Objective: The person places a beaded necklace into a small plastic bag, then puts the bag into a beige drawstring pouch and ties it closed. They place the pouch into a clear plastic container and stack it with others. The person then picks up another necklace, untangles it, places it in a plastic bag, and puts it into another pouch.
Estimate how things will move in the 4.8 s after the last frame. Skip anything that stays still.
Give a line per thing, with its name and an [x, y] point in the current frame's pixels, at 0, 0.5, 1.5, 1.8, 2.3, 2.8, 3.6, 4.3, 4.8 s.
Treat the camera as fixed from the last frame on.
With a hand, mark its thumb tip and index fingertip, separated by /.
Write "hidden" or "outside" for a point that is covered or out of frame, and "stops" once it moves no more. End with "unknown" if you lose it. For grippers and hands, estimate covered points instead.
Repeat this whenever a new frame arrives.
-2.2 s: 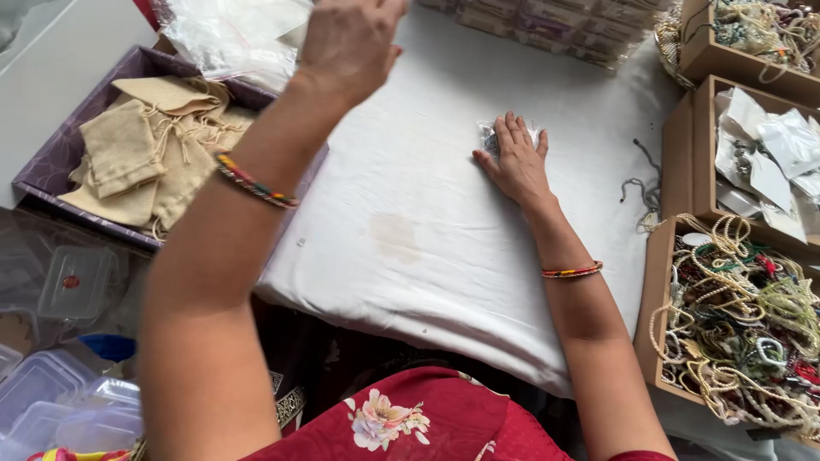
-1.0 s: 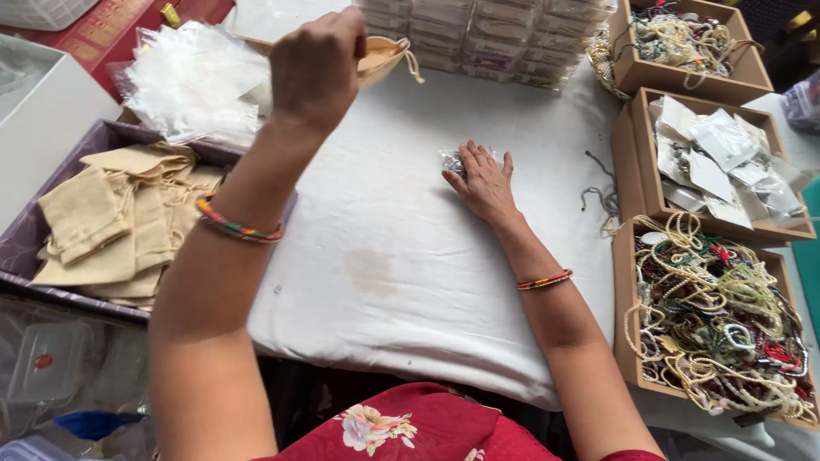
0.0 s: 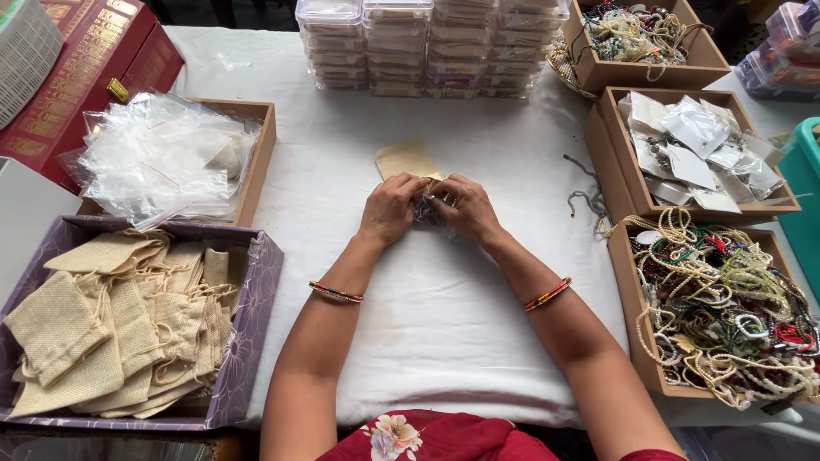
left hand: [416, 196]/[426, 184] [415, 201]/[429, 181] [416, 200]/[434, 178] [415, 198]/[432, 177] [414, 202]/[438, 184] [409, 199]/[426, 185] [404, 202]/[409, 171] [404, 197]/[412, 184] [403, 192]/[406, 187]
right hand: [431, 200]/[431, 193] [434, 193]/[442, 190] [427, 205]/[428, 201] [426, 221]/[417, 194] [416, 225]/[413, 204] [435, 207]/[427, 197] [421, 210]/[425, 198] [416, 206]/[433, 215] [399, 201]/[419, 197]

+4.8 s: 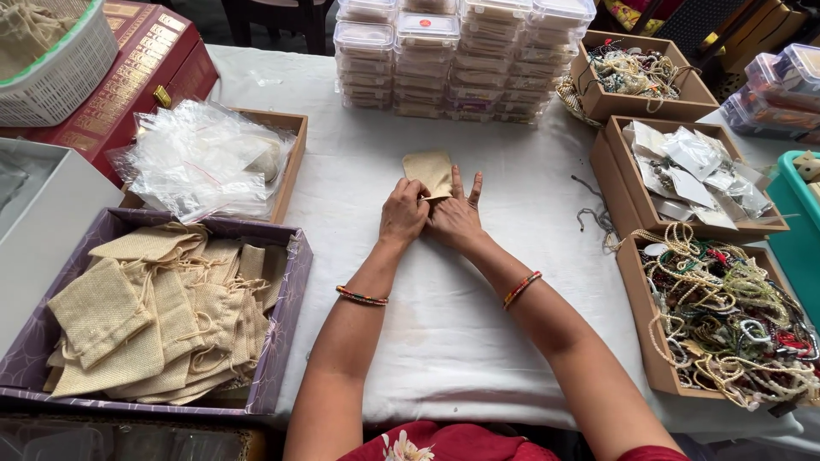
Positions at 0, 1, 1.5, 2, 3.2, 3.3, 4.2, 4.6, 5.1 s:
beige drawstring pouch: [428, 174] [431, 176] [436, 205] [437, 202] [435, 190] [439, 192] [449, 190] [444, 203] [445, 192]
left hand: [421, 201]/[424, 196] [415, 184]/[417, 180] [419, 225]/[428, 208] [417, 247]/[405, 225] [433, 214]/[427, 213] [445, 202]/[436, 200] [442, 197]/[445, 186] [414, 187]/[419, 184] [430, 209]/[437, 182]
right hand: [416, 210]/[434, 208] [451, 193]/[447, 183] [465, 226]/[453, 209] [466, 212]/[463, 208] [443, 218]/[444, 214] [450, 200]/[449, 203] [453, 203]/[447, 195] [464, 200]/[464, 192] [463, 205]/[456, 172]

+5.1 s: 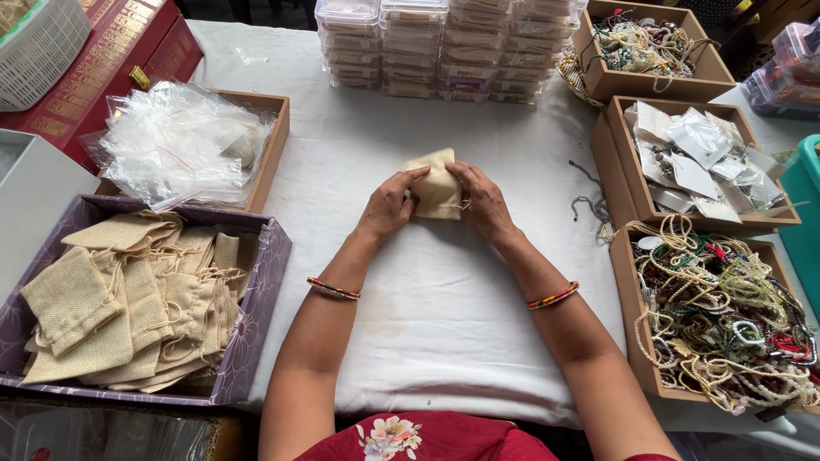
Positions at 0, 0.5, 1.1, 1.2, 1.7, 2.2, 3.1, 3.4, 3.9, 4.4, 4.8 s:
beige drawstring pouch: [434, 183] [428, 179] [430, 179] [430, 177] [431, 171] [438, 213] [432, 217] stops
left hand: [419, 201]/[426, 173] [402, 207]/[407, 184] [401, 196]/[403, 200] [402, 199]/[407, 200] [405, 186]/[409, 181] [407, 174]/[412, 170] [413, 183]/[411, 178] [425, 194]/[423, 191] [427, 199]/[412, 177] [414, 188]/[429, 178] [422, 189]/[421, 189]
right hand: [453, 197]/[446, 163] [449, 197]/[455, 200] [453, 196]/[449, 194] [444, 212]/[436, 195] [433, 213]/[438, 190] [455, 179]/[460, 175] [439, 195]/[437, 188] [440, 194]/[439, 194] [445, 192]/[449, 179] [447, 186]/[450, 184] [439, 190]/[440, 191]

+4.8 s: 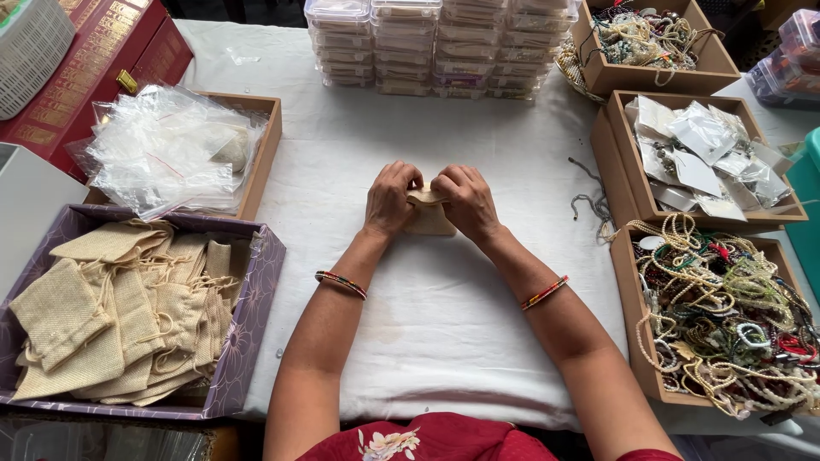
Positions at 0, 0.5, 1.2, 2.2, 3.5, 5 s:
beige drawstring pouch: [429, 213] [427, 206] [416, 195] [424, 196] [432, 200] [434, 203]
left hand: [419, 187]/[418, 187] [420, 213]/[426, 182] [398, 194]/[412, 189] [425, 188]/[418, 166] [412, 180]/[404, 175] [426, 199]/[442, 177]
right hand: [436, 188]/[436, 189] [443, 192]/[444, 195] [426, 207]/[431, 204] [438, 188]/[433, 184] [451, 175]/[458, 168] [449, 170]/[444, 168]

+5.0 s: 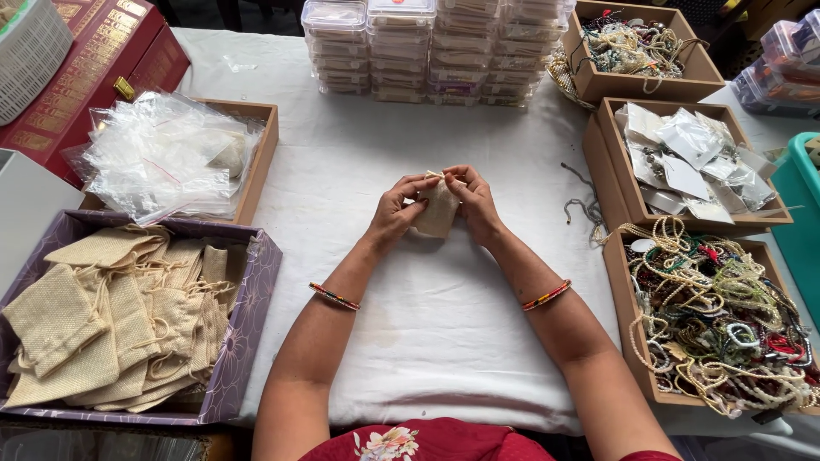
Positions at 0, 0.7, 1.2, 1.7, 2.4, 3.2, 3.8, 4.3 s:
beige drawstring pouch: [434, 207] [436, 190] [435, 197] [432, 189] [432, 189] [419, 207] [419, 206] [410, 207]
left hand: [427, 203]/[442, 182] [423, 206]/[426, 193] [431, 206]/[434, 197] [419, 197]/[420, 187] [418, 187]/[414, 186] [419, 196]/[417, 185] [411, 190]/[412, 177] [397, 197]/[411, 193]
right hand: [449, 175]/[444, 173] [439, 190]/[446, 175] [445, 194]/[450, 194] [455, 173]/[455, 169] [458, 172]/[458, 172] [438, 189]/[433, 184] [441, 190]/[430, 171] [429, 203]/[424, 193]

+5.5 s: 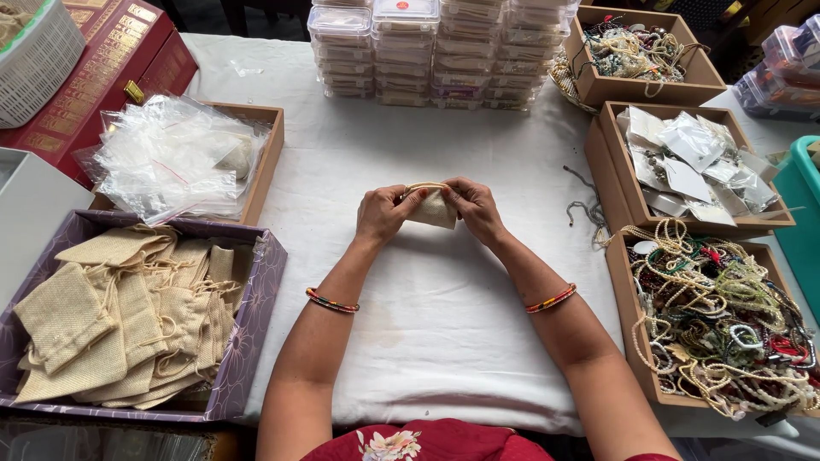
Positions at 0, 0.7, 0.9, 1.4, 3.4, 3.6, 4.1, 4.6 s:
beige drawstring pouch: [430, 206] [423, 211] [431, 215] [435, 216] [443, 186] [452, 176] [514, 146] [463, 158]
clear plastic container with hinged lid: hidden hidden hidden hidden hidden hidden [401, 178] [431, 186]
left hand: [426, 194]/[417, 207] [413, 184]/[414, 188] [422, 189]/[418, 188] [427, 192]/[422, 170] unknown
right hand: [445, 188]/[436, 188] [434, 200]/[431, 196] [427, 206]/[426, 203] [425, 207]/[430, 207] [453, 176]/[452, 186] [463, 166]/[460, 175] [528, 149]/[520, 151] [482, 163]/[478, 152]

